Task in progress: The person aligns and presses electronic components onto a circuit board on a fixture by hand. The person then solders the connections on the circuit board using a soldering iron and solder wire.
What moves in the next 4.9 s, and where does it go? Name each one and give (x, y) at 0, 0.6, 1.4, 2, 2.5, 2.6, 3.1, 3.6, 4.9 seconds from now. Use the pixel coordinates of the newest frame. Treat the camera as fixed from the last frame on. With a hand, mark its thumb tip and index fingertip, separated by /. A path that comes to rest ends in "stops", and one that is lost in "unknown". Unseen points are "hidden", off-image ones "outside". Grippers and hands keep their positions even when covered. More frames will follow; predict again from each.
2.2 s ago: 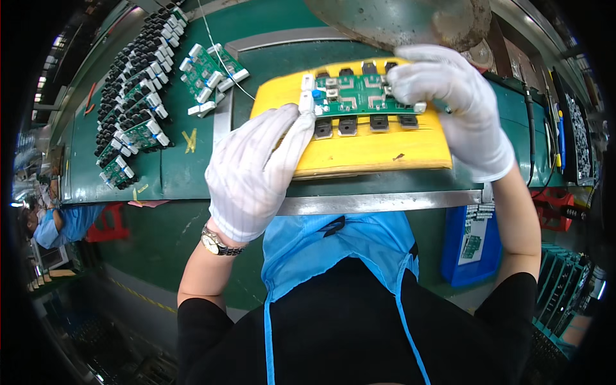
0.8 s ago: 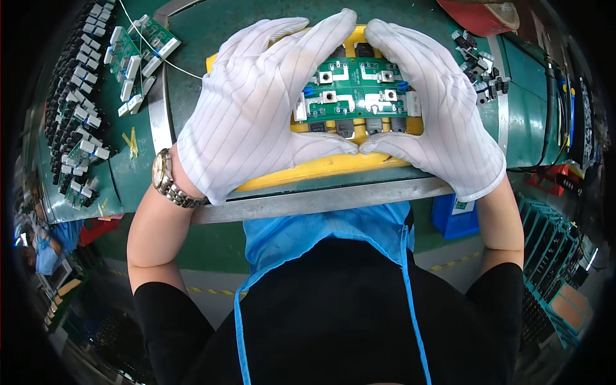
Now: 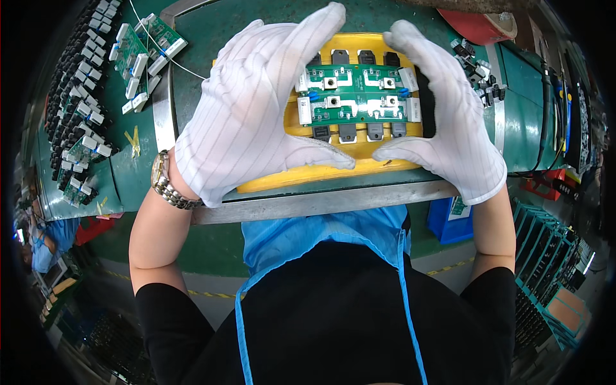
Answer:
left hand: (344, 153)/(360, 20) (323, 138)/(336, 38) (319, 133)/(313, 62) (324, 146)/(312, 66) (319, 160)/(311, 70) (317, 162)/(310, 71) (317, 163)/(313, 66) (321, 168)/(316, 51) unknown
right hand: (381, 147)/(399, 39) (438, 86)/(439, 53) (414, 76)/(412, 60) (413, 86)/(426, 71) (418, 104)/(429, 83) (422, 107)/(428, 88) (433, 84)/(425, 79) (423, 104)/(441, 39) (369, 138)/(373, 33)

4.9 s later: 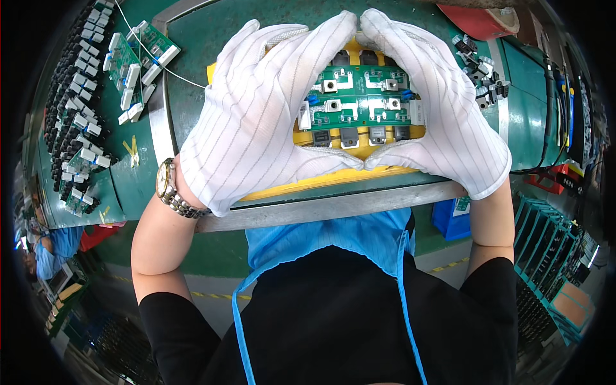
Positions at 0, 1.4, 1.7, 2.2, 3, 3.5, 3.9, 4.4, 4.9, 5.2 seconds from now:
soldering iron: hidden (544, 84) (554, 80) (573, 137) (491, 125) (514, 119) (513, 124) (518, 169) (481, 201) (476, 200)
solder wire: (157, 62) hidden (179, 78) (165, 83) (347, 101) (327, 202) (326, 210) (327, 75) (337, 104) (332, 107)
right hand: (370, 140)/(370, 31) (561, 114)/(546, 88) (556, 92)/(554, 90) (583, 162)/(579, 133) (445, 167)/(473, 135) (490, 156)/(509, 133) (497, 167)/(511, 133) (525, 213)/(534, 163) (486, 224)/(485, 206) (481, 228)/(496, 203)

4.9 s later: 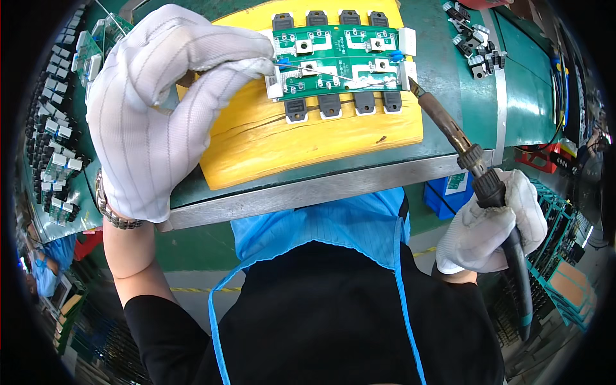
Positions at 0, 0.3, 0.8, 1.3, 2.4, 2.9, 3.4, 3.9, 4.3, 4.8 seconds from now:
soldering iron: (483, 178) (476, 177) (461, 187) (504, 173) (484, 183) (470, 173) (461, 168) (461, 169) (473, 174) (460, 169)
solder wire: (313, 70) (306, 73) (93, 35) (366, 185) (319, 79) (330, 74) (332, 73) (340, 71) (342, 70) (336, 64)
left hand: (237, 63)/(242, 52) (246, 67)/(254, 55) (200, 74)/(208, 62) (307, 153)/(342, 134) (243, 77)/(262, 55) (246, 71)/(273, 50) (241, 71)/(264, 50) (252, 66)/(275, 47) (254, 70)/(285, 48) (247, 63)/(278, 42)
right hand: (492, 204)/(488, 184) (488, 209)/(501, 180) (473, 224)/(488, 190) (527, 213)/(539, 175) (501, 214)/(520, 183) (475, 205)/(497, 172) (456, 199)/(478, 172) (460, 191)/(478, 167) (461, 193)/(482, 166) (453, 191)/(478, 170)

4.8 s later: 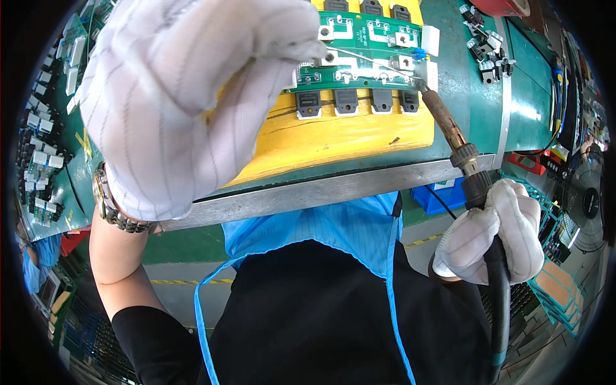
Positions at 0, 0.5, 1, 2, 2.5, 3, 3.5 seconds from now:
soldering iron: (475, 179) (485, 184) (478, 178) (478, 178) (491, 186) (478, 174) (499, 183)
solder wire: (361, 57) (359, 62) (352, 66) (363, 67) (351, 54) (359, 62) (340, 50)
left hand: (256, 45)/(298, 24) (255, 46)/(291, 28) (265, 46)/(300, 25) (254, 53)/(302, 30) (246, 37)/(277, 22) (275, 48)/(313, 31) (233, 42)/(262, 18)
right hand: (465, 199)/(494, 183) (467, 193)/(494, 187) (478, 191)/(490, 198) (477, 195)/(495, 184) (480, 202)/(489, 179) (483, 200)/(485, 175) (503, 197)/(530, 199)

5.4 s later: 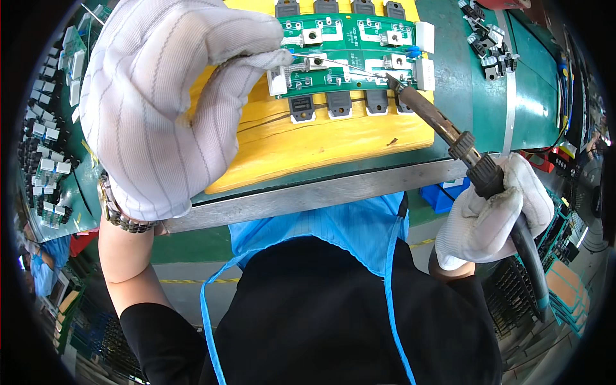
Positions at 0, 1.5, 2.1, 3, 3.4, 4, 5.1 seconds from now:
soldering iron: (479, 167) (485, 171) (466, 159) (490, 166) (507, 152) (496, 116) (496, 78)
solder wire: (332, 63) (332, 50) (328, 65) (150, 20) (185, 23) (190, 20) (192, 19)
left hand: (238, 51)/(258, 36) (236, 44)/(255, 30) (271, 55)/(300, 39) (299, 154)/(324, 143) (307, 149)/(352, 128) (312, 142)/(366, 132) (313, 142)/(361, 134)
right hand: (496, 183)/(488, 158) (494, 188)/(479, 168) (480, 184)/(474, 160) (519, 178)/(493, 171) (524, 165)/(525, 154) (510, 135)/(519, 112) (550, 118)/(558, 105)

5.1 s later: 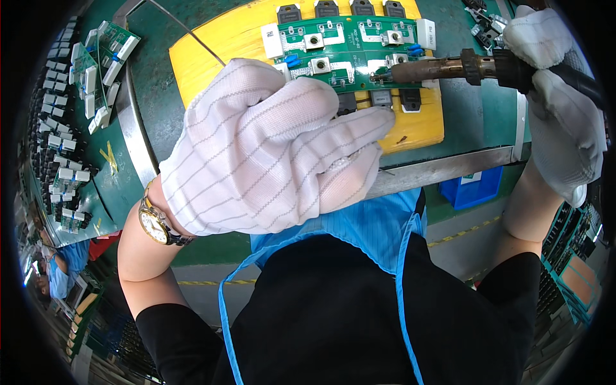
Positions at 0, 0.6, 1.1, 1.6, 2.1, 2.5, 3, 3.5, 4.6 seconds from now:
soldering iron: (502, 67) (505, 68) (500, 69) (524, 79) (501, 144) (463, 149) (460, 146) (461, 146) (456, 158)
solder wire: (195, 37) (194, 38) (191, 39) (194, 38) (277, 63) (309, 71) (317, 76) (156, 61) (167, 88)
left hand: (323, 145)/(367, 134) (323, 149)/(362, 140) (318, 147)/(360, 140) (322, 148)/(358, 142) (215, 65)/(234, 40) (238, 72)/(280, 43) (248, 81)/(294, 57) (294, 145)/(332, 130) (292, 162)/(331, 148)
right hand: (558, 104)/(565, 90) (556, 102)/(565, 87) (552, 99)/(561, 82) (549, 98)/(558, 75) (508, 147)/(512, 122) (469, 163)/(482, 143) (467, 159)/(479, 142) (468, 158)/(480, 141) (461, 171)/(471, 154)

